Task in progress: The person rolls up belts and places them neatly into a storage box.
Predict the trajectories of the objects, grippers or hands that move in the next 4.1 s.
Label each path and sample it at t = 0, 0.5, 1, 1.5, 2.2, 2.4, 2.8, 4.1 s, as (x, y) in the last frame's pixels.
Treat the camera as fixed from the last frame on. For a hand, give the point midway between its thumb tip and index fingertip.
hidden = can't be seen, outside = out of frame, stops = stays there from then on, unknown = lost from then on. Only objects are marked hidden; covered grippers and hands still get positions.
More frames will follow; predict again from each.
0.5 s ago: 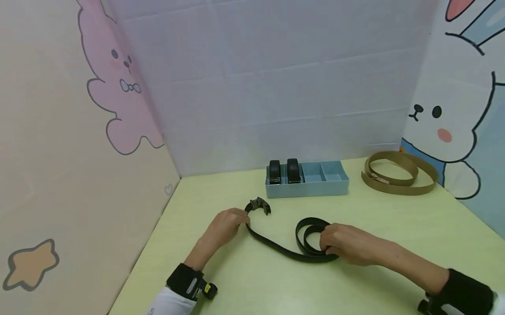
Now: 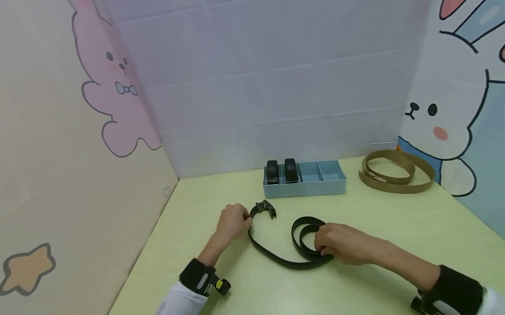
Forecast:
left hand: (249, 222) (285, 207) (300, 230) (301, 264) (264, 252) (263, 242) (260, 237) (305, 263)
right hand: (320, 256) (312, 258) (312, 258) (316, 255) (328, 252) (323, 255) (323, 254) (309, 243)

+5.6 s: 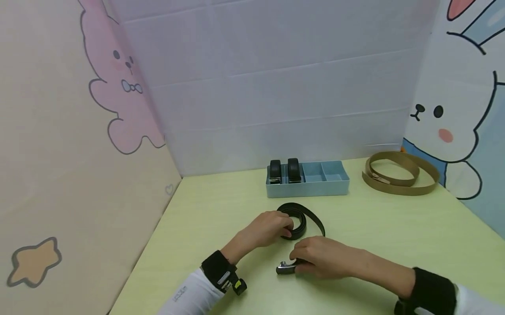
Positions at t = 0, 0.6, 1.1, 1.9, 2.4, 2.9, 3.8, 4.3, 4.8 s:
black leather belt: (301, 228) (303, 230) (300, 234) (299, 235) (306, 234) (308, 238) (297, 241) stops
left hand: (289, 234) (289, 234) (294, 240) (302, 243) (304, 261) (280, 248) (277, 229) (286, 228) (285, 231)
right hand: (295, 266) (324, 237) (305, 259) (305, 243) (313, 243) (319, 245) (308, 257) (304, 258) (304, 258)

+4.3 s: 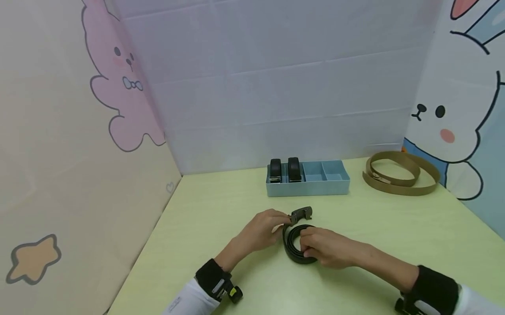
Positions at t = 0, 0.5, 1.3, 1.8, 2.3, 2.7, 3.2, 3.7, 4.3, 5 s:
black leather belt: (297, 240) (297, 239) (302, 239) (301, 228) (304, 218) (307, 219) (312, 214) (321, 197) (321, 169) (314, 161)
left hand: (286, 227) (285, 230) (296, 234) (292, 216) (294, 204) (299, 204) (305, 198) (318, 195) (319, 171) (315, 168)
right hand: (303, 257) (303, 257) (301, 257) (318, 206) (314, 210) (314, 218) (318, 211) (325, 195) (324, 168) (318, 168)

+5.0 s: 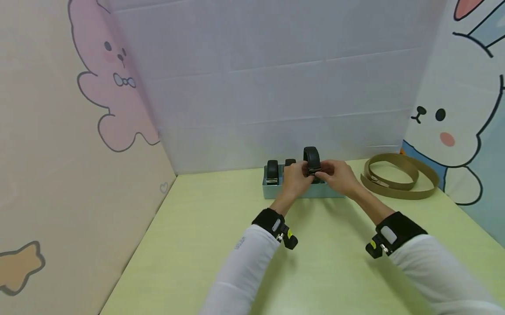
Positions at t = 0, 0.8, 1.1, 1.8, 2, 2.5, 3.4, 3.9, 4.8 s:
black leather belt: (312, 163) (314, 171) stops
tan canvas belt: (400, 177) (400, 177) (400, 177) (400, 177) (400, 177) (401, 176) (415, 198) (403, 230) (325, 250)
left hand: (312, 170) (312, 174) (312, 179) (361, 190) (386, 198) (392, 200) (386, 221) (342, 240) (240, 235)
right hand: (315, 170) (314, 179) (314, 183) (379, 190) (400, 189) (402, 184) (407, 223) (388, 252) (330, 211)

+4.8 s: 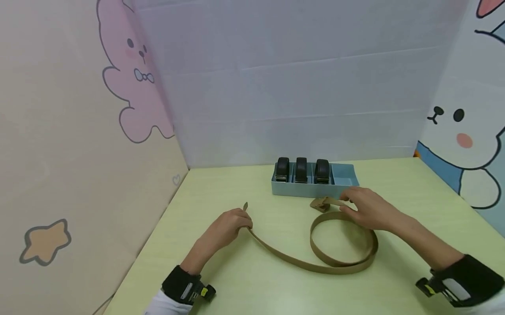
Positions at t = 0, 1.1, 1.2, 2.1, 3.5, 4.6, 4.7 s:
tan canvas belt: (331, 245) (316, 256) (316, 256) (314, 260) (333, 249) (347, 283) (348, 283)
left hand: (248, 228) (238, 222) (239, 221) (244, 220) (248, 211) (265, 208) (270, 207)
right hand: (338, 208) (335, 235) (335, 237) (335, 245) (319, 233) (362, 210) (350, 208)

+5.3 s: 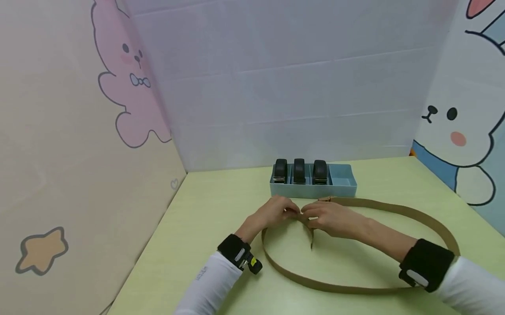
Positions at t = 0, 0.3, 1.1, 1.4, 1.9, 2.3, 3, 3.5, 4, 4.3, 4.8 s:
tan canvas belt: (363, 287) (367, 287) (368, 266) (369, 266) (349, 258) (350, 262) (355, 232) (356, 234) (360, 250) (360, 263) (332, 261)
left hand: (298, 215) (286, 212) (306, 239) (309, 242) (303, 241) (299, 241) (290, 246) (294, 255) (294, 253) (294, 251) (299, 248)
right hand: (309, 228) (322, 234) (322, 239) (319, 240) (323, 278) (338, 267) (362, 235) (360, 233) (382, 196) (372, 207) (312, 215)

